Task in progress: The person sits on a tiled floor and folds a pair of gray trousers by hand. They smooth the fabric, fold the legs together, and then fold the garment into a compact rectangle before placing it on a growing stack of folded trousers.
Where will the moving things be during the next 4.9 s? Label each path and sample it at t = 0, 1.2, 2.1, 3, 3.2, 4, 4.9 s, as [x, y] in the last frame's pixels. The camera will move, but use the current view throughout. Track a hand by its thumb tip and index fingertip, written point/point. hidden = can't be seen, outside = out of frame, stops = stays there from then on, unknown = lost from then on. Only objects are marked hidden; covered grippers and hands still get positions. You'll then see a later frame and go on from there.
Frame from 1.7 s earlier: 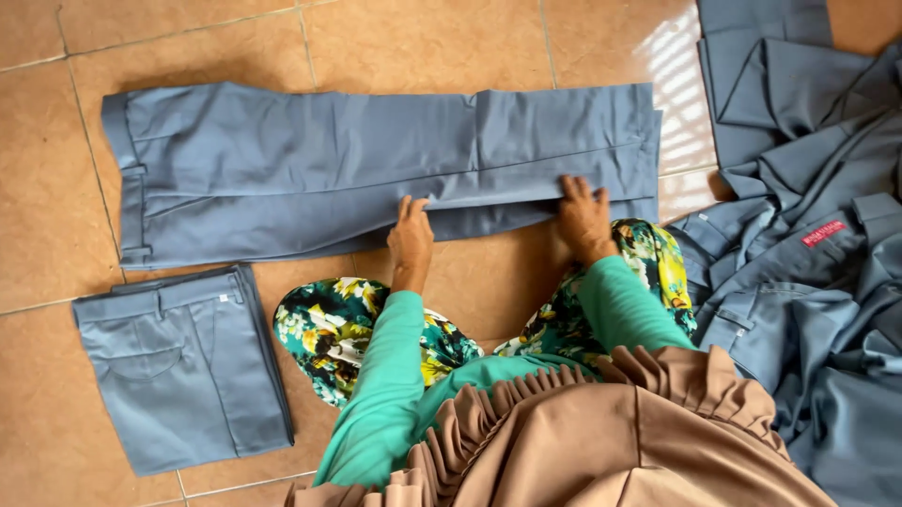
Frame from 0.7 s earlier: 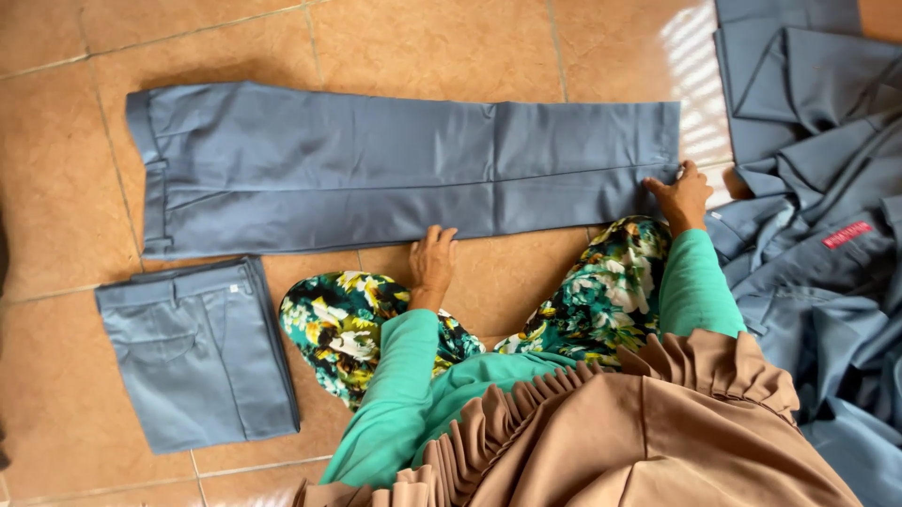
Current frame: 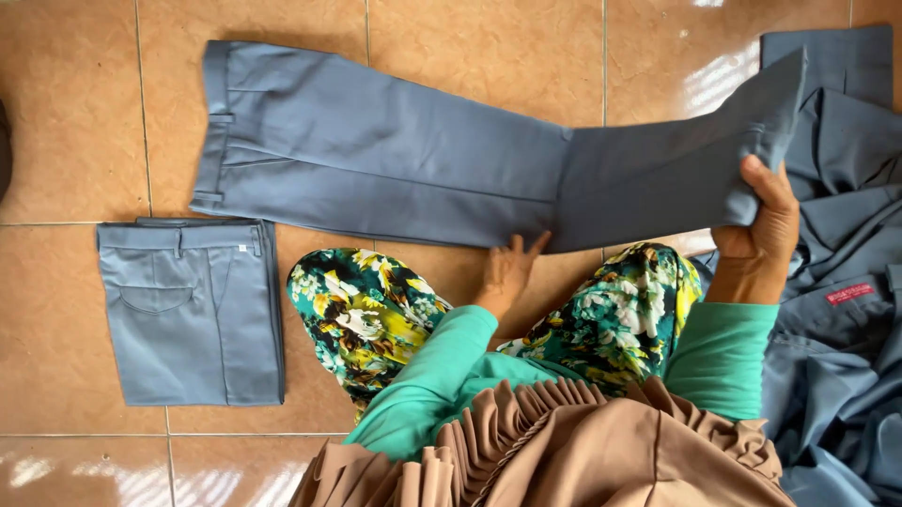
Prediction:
gray trousers: [479, 169] [412, 163] [498, 188] [498, 187] [472, 199] [518, 160] [516, 161]
left hand: [522, 260]/[546, 232] [438, 228]/[430, 199] [423, 188]/[421, 206] [458, 230]/[434, 228] [441, 231]/[427, 221] [425, 202]/[416, 191] [422, 205]/[413, 204]
right hand: [740, 161]/[748, 133] [582, 214]/[587, 205] [477, 237]/[480, 207] [530, 280]/[544, 221] [544, 270]/[531, 224] [556, 238]/[577, 219] [564, 242]/[573, 232]

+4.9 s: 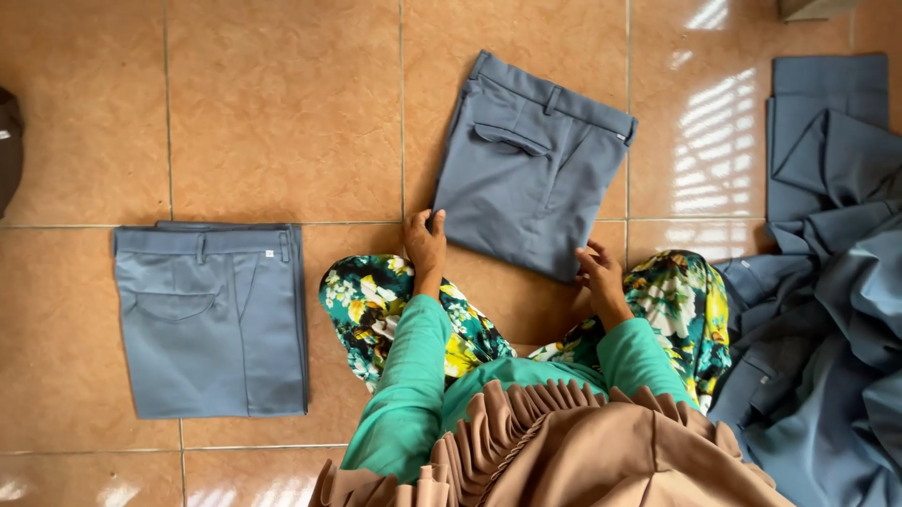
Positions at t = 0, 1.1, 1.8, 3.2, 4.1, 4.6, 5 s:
gray trousers: [531, 169] [526, 179] [524, 175] [527, 177] [524, 186] [519, 204] [528, 209]
left hand: [437, 212]/[427, 211] [442, 203]/[434, 209] [453, 166]/[438, 141] [440, 258]/[437, 255] [533, 262]/[520, 272] [512, 268]/[494, 271] [488, 265]/[476, 258]
right hand: [577, 249]/[585, 240] [537, 170]/[528, 146] [530, 178]/[535, 148] [589, 262]/[592, 247] [582, 267]/[594, 255] [576, 217]/[577, 219] [599, 164]/[607, 161]

